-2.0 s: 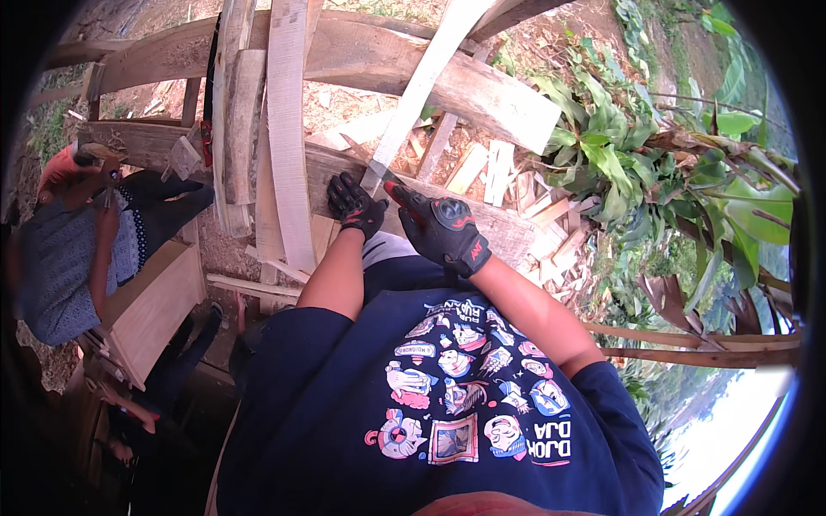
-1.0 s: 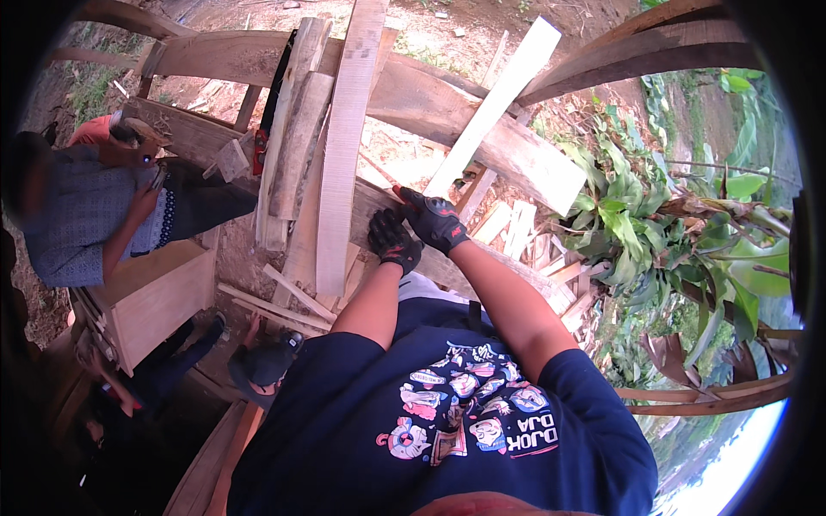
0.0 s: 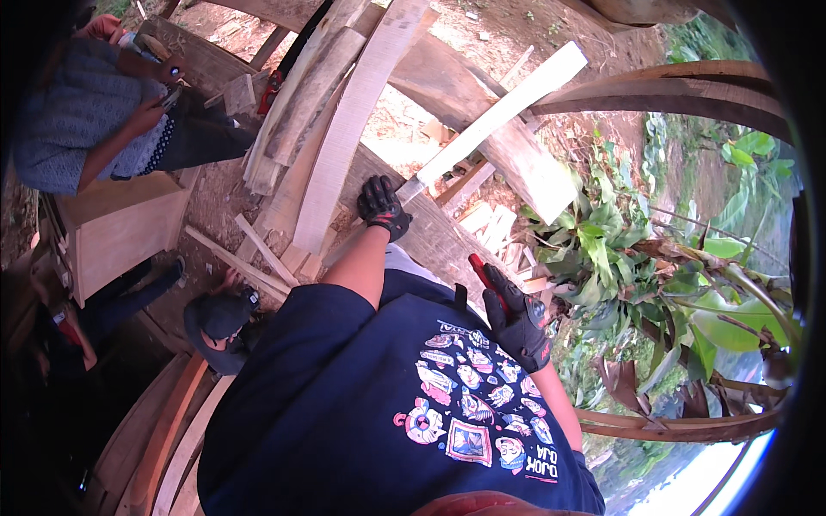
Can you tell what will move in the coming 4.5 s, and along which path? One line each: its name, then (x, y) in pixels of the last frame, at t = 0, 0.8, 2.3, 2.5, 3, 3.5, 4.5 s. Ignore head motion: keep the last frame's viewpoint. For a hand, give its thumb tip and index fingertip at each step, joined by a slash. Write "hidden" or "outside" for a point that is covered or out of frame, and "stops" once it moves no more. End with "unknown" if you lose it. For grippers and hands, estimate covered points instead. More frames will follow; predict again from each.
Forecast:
red-handled hand saw: (462, 248) (465, 261) (503, 257) (503, 259) (508, 258) (502, 254) (494, 273)
narrow pale curved wooden strip: hidden hidden (469, 130) (454, 137) (444, 133) (439, 133) (459, 132)
right hand: (488, 296)/(491, 270) (489, 311)/(492, 287) (496, 302)/(503, 265) (492, 300)/(501, 265) (498, 291)/(500, 262) (495, 291)/(496, 263) (508, 306)/(513, 286)

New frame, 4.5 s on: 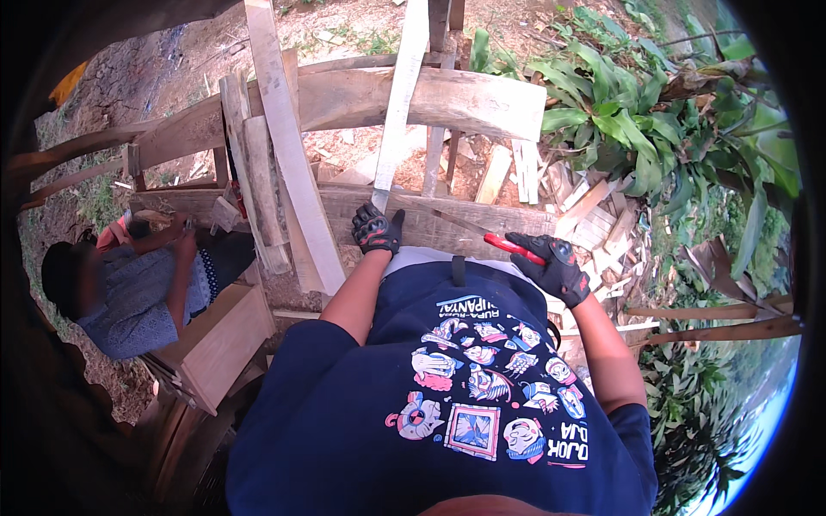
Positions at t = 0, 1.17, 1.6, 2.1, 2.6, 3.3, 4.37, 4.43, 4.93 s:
red-handled hand saw: (483, 235) (422, 246) (411, 244) (383, 277) (386, 212) (383, 217) (368, 194) (367, 194) (373, 191)
narrow pale curved wooden strip: (398, 116) (404, 110) (401, 114) (416, 109) (405, 108) (406, 110) (413, 113) (411, 112) (407, 105)
left hand: (402, 213)/(366, 203) (408, 203)/(375, 192) (411, 207)/(377, 191) (416, 203)/(384, 187) (415, 204)/(382, 187) stops
right hand: (516, 260)/(511, 236) (458, 290)/(450, 249) (449, 285)/(444, 254) (439, 343)/(438, 299) (421, 234)/(415, 208) (415, 236)/(403, 214) (392, 215)/(381, 194) (394, 213)/(386, 192) (405, 210)/(400, 187)

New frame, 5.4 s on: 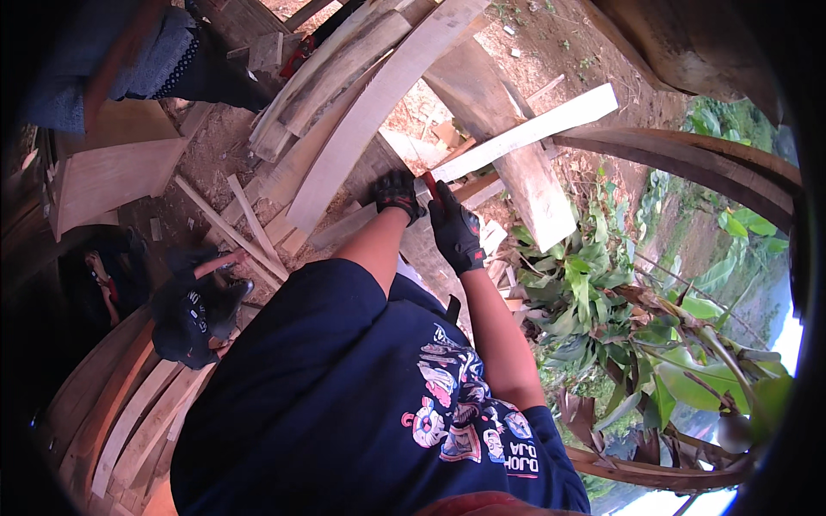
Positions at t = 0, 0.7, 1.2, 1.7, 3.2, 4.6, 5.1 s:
red-handled hand saw: (425, 170) (434, 185) (448, 186) (443, 188) (433, 186) (461, 240) (456, 228)
narrow pale curved wooden strip: (497, 146) (501, 145) (501, 155) (504, 157) (506, 147) (487, 133) (487, 132)
left hand: (420, 209)/(405, 175) (398, 210)/(387, 184) (404, 226)/(395, 204) (396, 213)/(405, 189) (408, 209)/(391, 203) (395, 196)/(392, 189) (409, 202)/(396, 188)
right hand: (431, 202)/(437, 185) (451, 223)/(456, 206) (469, 219)/(472, 203) (460, 219)/(465, 203) (458, 212)/(461, 199) (471, 290)/(482, 267) (467, 274)/(475, 252)

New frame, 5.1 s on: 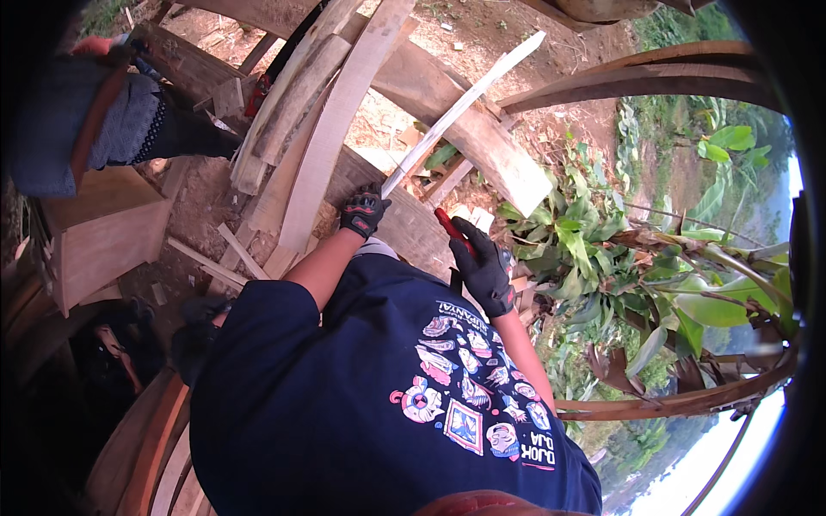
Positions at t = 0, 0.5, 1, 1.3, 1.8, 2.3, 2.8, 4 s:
red-handled hand saw: (434, 206) (430, 211) (438, 216) (435, 218) (439, 207) (440, 198) (519, 263) (399, 169)
right hand: (454, 245)/(457, 224) (458, 252)/(456, 232) (467, 257)/(463, 234) (465, 259)/(455, 231) (469, 241)/(462, 219) (477, 230)/(466, 209) (549, 307)/(540, 284) (422, 190)/(420, 177)

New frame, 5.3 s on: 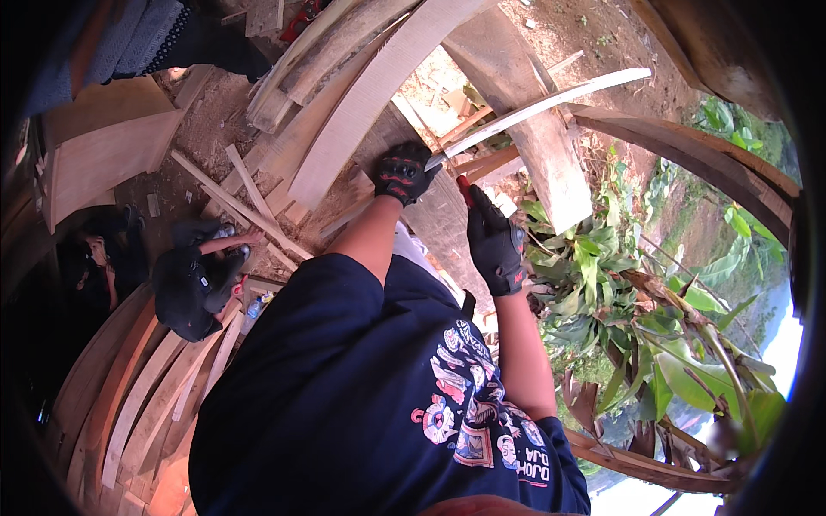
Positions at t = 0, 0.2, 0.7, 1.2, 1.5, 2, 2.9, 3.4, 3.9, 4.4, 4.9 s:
red-handled hand saw: (457, 174) (483, 222) (480, 222) (445, 155) (488, 227) (444, 155) (464, 169) (467, 175) (466, 159) (468, 192) (484, 174)
narrow pale curved wooden strip: (510, 120) (512, 128) (512, 125) (505, 113) (515, 116) (513, 112) (532, 111) (562, 117) (551, 112) (549, 108) (538, 105)
left hand: (435, 165)/(426, 154) (436, 164)/(423, 156) (433, 168)/(423, 155) (433, 169)/(427, 156) (433, 168)/(425, 156) (434, 161)/(423, 155) (435, 164)/(422, 154) (434, 163)/(423, 154) (427, 162)/(414, 144) (423, 166)/(411, 140) (419, 170)/(412, 138)
right hand: (475, 211)/(470, 187) (504, 266)/(503, 242) (497, 265)/(496, 234) (466, 187)/(462, 167) (505, 269)/(505, 244) (463, 193)/(459, 167) (493, 203)/(481, 183) (484, 207)/(474, 184) (497, 190)/(493, 175) (488, 234)/(483, 200) (517, 204)/(511, 185)

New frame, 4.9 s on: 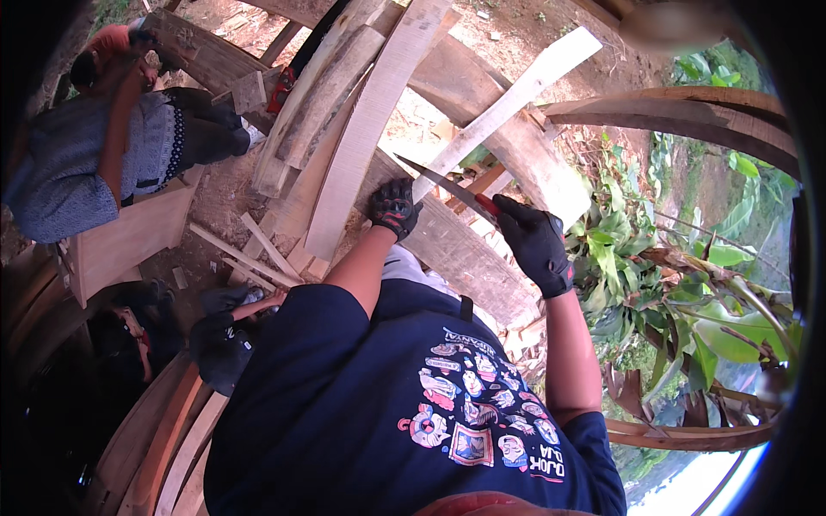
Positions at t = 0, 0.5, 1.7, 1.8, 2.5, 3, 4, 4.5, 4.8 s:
red-handled hand saw: (467, 197) (460, 216) (446, 197) (444, 197) (431, 185) (443, 190) (511, 292) (545, 351) (581, 361)
narrow pale curved wooden strip: (483, 126) (486, 126) (505, 137) (505, 136) (551, 111) (551, 111) (563, 117) (558, 157) (537, 179)
left hand: (419, 206)/(406, 179) (419, 208)/(406, 182) (423, 204)/(409, 181) (424, 203)/(409, 180) (426, 205)/(408, 186) (424, 204)/(406, 181) (485, 144)/(480, 112) (466, 153)/(460, 121) (449, 179)/(442, 149)
right hand: (502, 217)/(494, 201) (486, 249)/(474, 221) (469, 228)/(467, 206) (467, 231)/(465, 208) (435, 196)/(436, 189) (467, 207)/(465, 196) (439, 242)/(438, 228) (556, 393)/(564, 373) (577, 402)/(588, 387)

